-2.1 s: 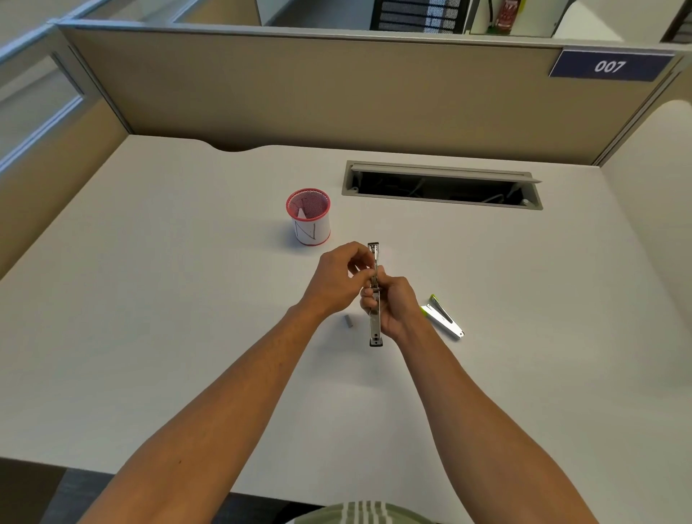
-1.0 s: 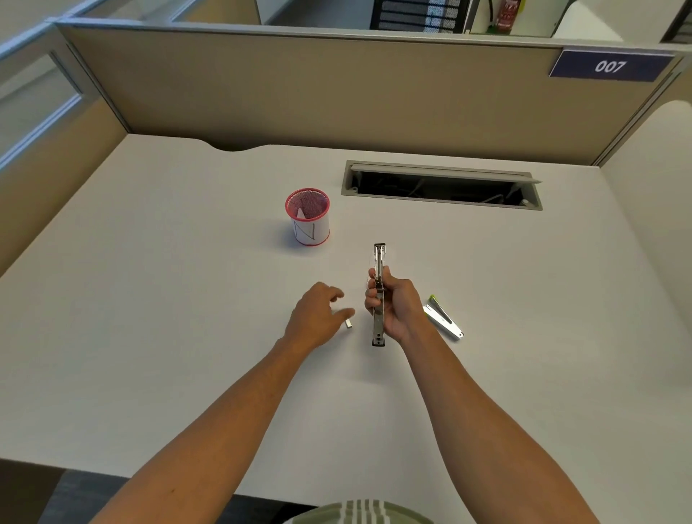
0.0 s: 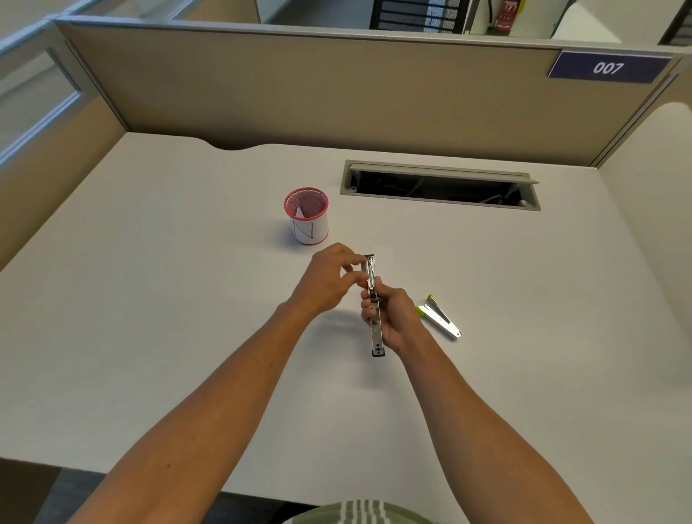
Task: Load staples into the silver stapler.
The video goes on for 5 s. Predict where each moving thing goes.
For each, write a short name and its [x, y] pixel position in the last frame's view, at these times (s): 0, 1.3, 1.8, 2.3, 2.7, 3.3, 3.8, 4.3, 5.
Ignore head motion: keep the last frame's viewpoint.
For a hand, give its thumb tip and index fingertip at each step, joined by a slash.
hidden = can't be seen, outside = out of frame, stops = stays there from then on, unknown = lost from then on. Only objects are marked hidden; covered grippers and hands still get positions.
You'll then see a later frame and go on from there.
silver stapler: [374, 306] [372, 310] [372, 317] [374, 313] [373, 313] [386, 303] [381, 288] [367, 293] [369, 294]
left hand: [363, 271]/[364, 259] [371, 287]/[359, 256] [354, 271]/[353, 272] [379, 298]/[360, 264] [373, 285]/[359, 265] [396, 356]/[379, 261] [377, 299]/[363, 257] [365, 278]/[365, 269] [369, 279]/[365, 275]
right hand: [372, 281]/[357, 284] [367, 284]/[359, 290] [365, 293]/[348, 298] [364, 295]/[355, 290] [369, 292]/[355, 291] [386, 278]/[373, 280] [385, 288]/[372, 290] [370, 295]/[357, 297] [371, 298]/[355, 300]

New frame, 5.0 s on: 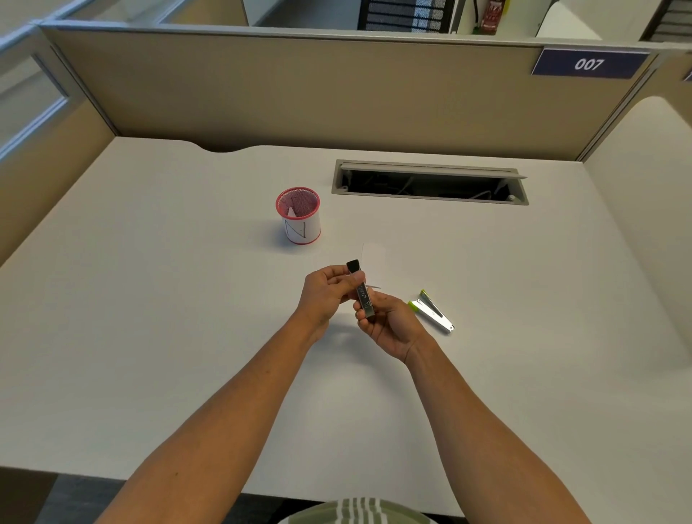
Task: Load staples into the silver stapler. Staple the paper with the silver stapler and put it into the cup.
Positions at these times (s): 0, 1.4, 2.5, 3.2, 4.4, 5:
silver stapler: [362, 290] [378, 284] [406, 282] [383, 288] [401, 284] [386, 281]
small white paper slip: [374, 264] [374, 264] [374, 264] [372, 267] [354, 272] [343, 283]
small white paper slip: hidden hidden hidden hidden [373, 295] [362, 305]
left hand: [361, 275]/[357, 271] [381, 272]/[379, 271] [370, 286]/[359, 287] [372, 291]/[365, 261] [355, 278]/[350, 273] [335, 284]/[336, 289]
right hand: [363, 294]/[348, 296] [379, 279]/[365, 285] [390, 287]/[400, 287] [372, 298]/[386, 292] [377, 288]/[386, 291] [369, 286]/[378, 294]

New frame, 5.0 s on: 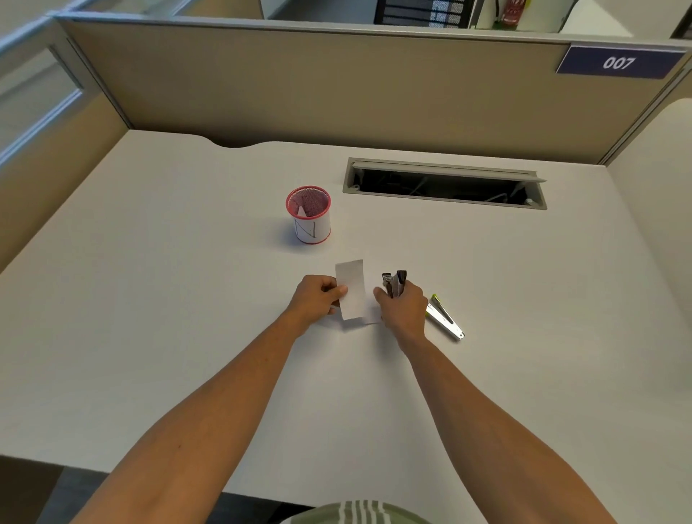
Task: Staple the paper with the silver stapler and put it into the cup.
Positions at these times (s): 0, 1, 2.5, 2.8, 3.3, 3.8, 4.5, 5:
silver stapler: [396, 286] [401, 282] [410, 277] [402, 282] [394, 301] [383, 307] [384, 306] [388, 311]
small white paper slip: [351, 288] [366, 289] [372, 285] [362, 281] [356, 283] [361, 291] stops
left hand: [343, 287]/[344, 292] [347, 271]/[363, 270] [363, 282]/[362, 286] [349, 277]/[352, 281] [343, 273]/[345, 275] [353, 277]/[354, 277] [361, 278]/[363, 276] [355, 279]/[357, 279]
right hand: [378, 290]/[387, 299] [375, 285]/[379, 286] [384, 278]/[386, 283] [377, 282]/[381, 290] [401, 267]/[374, 294] [374, 282]/[369, 303] [367, 285]/[370, 301] [377, 289]/[375, 304]

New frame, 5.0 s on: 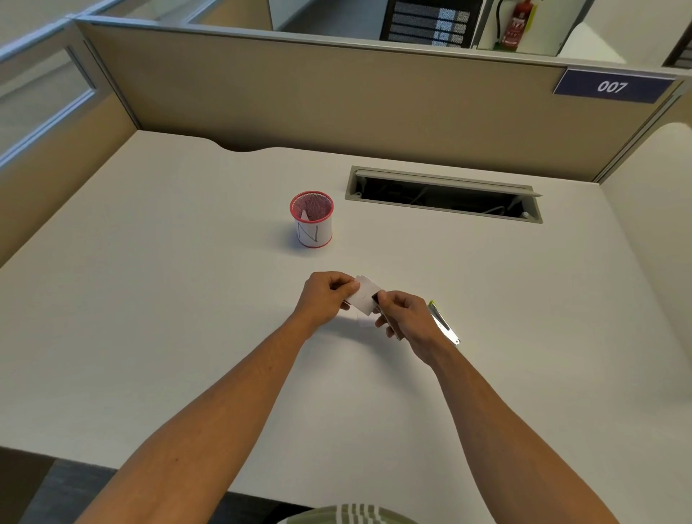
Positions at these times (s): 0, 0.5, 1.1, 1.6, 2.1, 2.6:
silver stapler: [387, 313] [399, 331] [402, 340] stops
small white paper slip: [364, 295] [366, 290] [378, 293] [372, 295] [363, 286] [355, 252]
left hand: [356, 282]/[357, 282] [353, 279]/[354, 279] [370, 301]/[369, 290] [359, 290]/[359, 287] [351, 282]/[354, 285] [307, 241]/[307, 238]
right hand: [377, 292]/[374, 307] [385, 333]/[401, 333] [391, 278]/[377, 296] [381, 292]/[378, 293] [367, 291]/[366, 289] [365, 258]/[360, 260]

